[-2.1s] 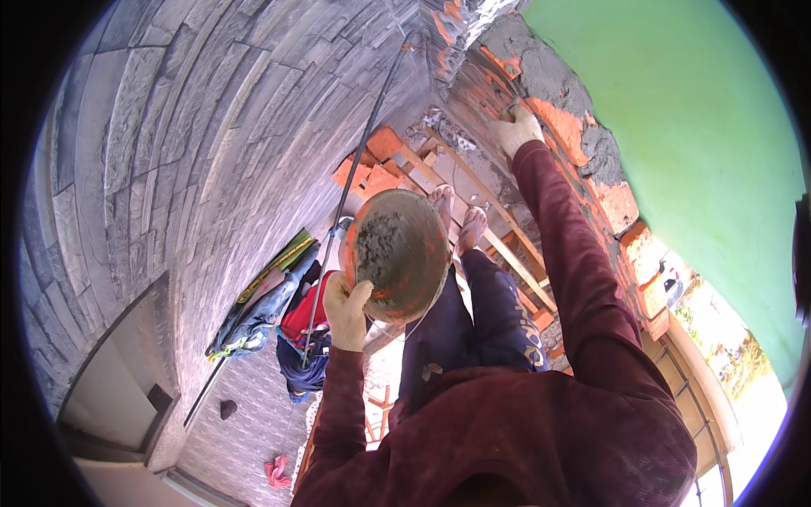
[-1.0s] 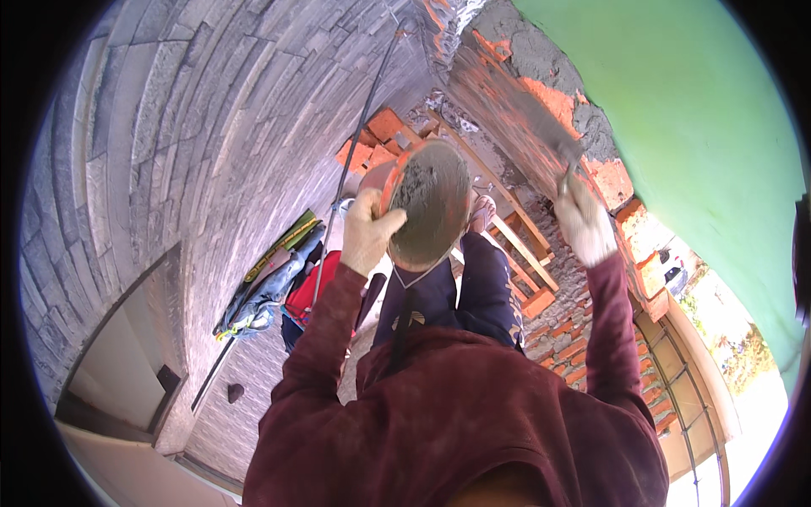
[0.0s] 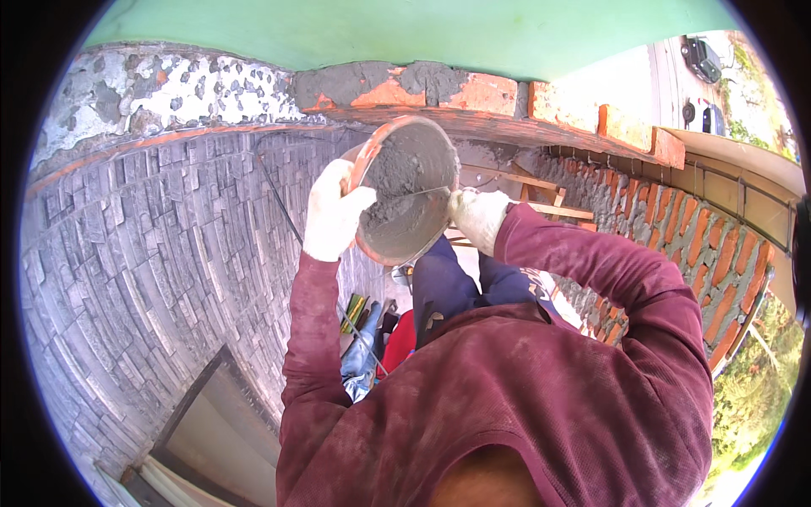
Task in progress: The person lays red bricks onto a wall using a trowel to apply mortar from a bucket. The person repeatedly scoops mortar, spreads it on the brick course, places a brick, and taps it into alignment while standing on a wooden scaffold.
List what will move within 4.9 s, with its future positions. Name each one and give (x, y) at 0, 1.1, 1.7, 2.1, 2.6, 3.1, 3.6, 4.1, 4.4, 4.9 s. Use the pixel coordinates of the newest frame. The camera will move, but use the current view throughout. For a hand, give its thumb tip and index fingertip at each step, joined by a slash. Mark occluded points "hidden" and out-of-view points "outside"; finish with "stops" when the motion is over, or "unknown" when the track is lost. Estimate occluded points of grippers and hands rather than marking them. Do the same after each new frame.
orange mortar bucket: (403, 190) (400, 193) (377, 242) (363, 267) (378, 255) (369, 256) (361, 199) (351, 177) stops
steel trowel with wooden handle: (416, 194) (426, 220) (533, 92) (477, 101) (525, 108) (540, 109) (387, 173) (359, 121) (348, 125) (391, 197)
left hand: (372, 195)/(362, 186) (347, 218)/(338, 213) (350, 268)/(343, 270) (345, 298)/(338, 297) (349, 296)/(342, 297) (337, 274)/(331, 276) (311, 200)/(307, 194) (292, 185)/(286, 165) (287, 186)/(281, 152) (298, 182)/(286, 169)
right hand: (471, 216)/(464, 200) (491, 252)/(471, 242) (549, 105)/(542, 87) (503, 128)/(510, 123) (533, 134)/(539, 133) (555, 129)/(561, 128) (471, 195)/(456, 167) (440, 182)/(427, 146) (433, 171)/(421, 140) (461, 190)/(442, 161)

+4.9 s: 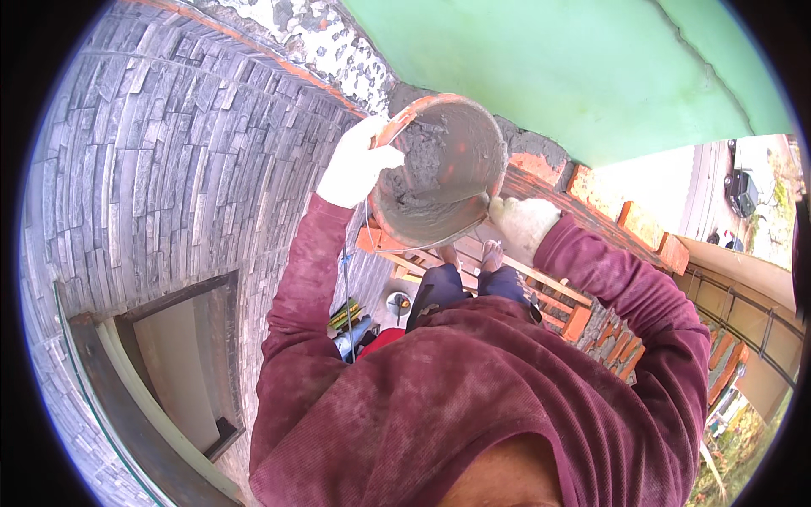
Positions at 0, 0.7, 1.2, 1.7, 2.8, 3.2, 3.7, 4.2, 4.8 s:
orange mortar bucket: (436, 170) (437, 185) (437, 182) (444, 182) (455, 229) (483, 205) (432, 215) (400, 238) (417, 224)
steel trowel with wooden handle: (450, 203) (459, 198) (458, 199) (465, 153) (460, 260) (505, 242) (570, 211) (590, 204) (560, 221)
left hand: (399, 156)/(392, 143) (405, 168)/(392, 161) (401, 168)/(397, 150) (406, 175)/(402, 155) (452, 248)/(441, 243) (464, 215)/(452, 207) (418, 216)/(409, 215) (378, 238)/(371, 239) (397, 223)/(393, 215)
right hand: (503, 217)/(497, 191) (509, 221)/(506, 203) (500, 229)/(508, 217) (503, 214)/(506, 187) (491, 289)/(478, 288) (535, 286)/(524, 281) (557, 258)/(553, 250) (558, 219)/(559, 223) (557, 276)/(567, 259)

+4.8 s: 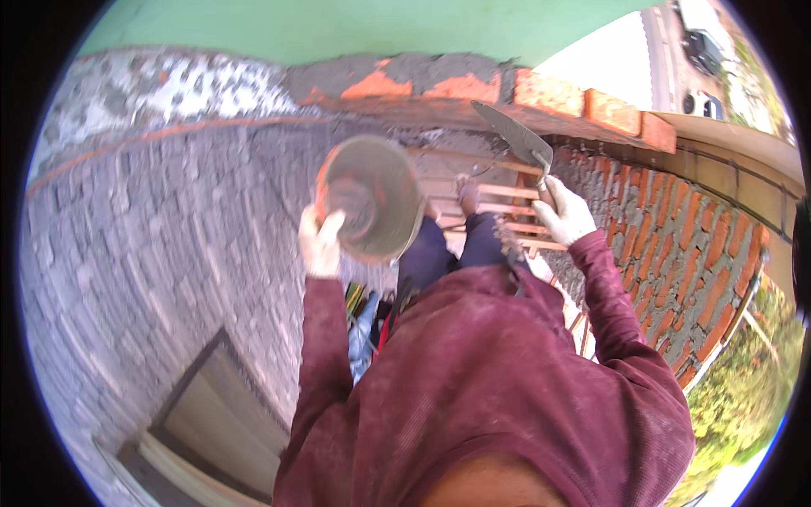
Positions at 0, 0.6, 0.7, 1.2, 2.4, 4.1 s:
orange mortar bucket: (369, 199) (401, 161) (408, 160) (392, 189) (473, 297) hidden
steel trowel with wooden handle: (520, 141) (428, 150) (430, 146) (453, 178) (505, 132) (526, 180)
left hand: (340, 213)/(334, 206) (367, 166)/(354, 162) (382, 167)/(368, 160) (366, 217)/(356, 214) (490, 332)/(490, 334) unknown
right hand: (536, 203)/(542, 179) (486, 191)/(476, 163) (480, 188)/(479, 164) (521, 225)/(505, 209) (548, 162)/(542, 145) (506, 202)/(515, 197)

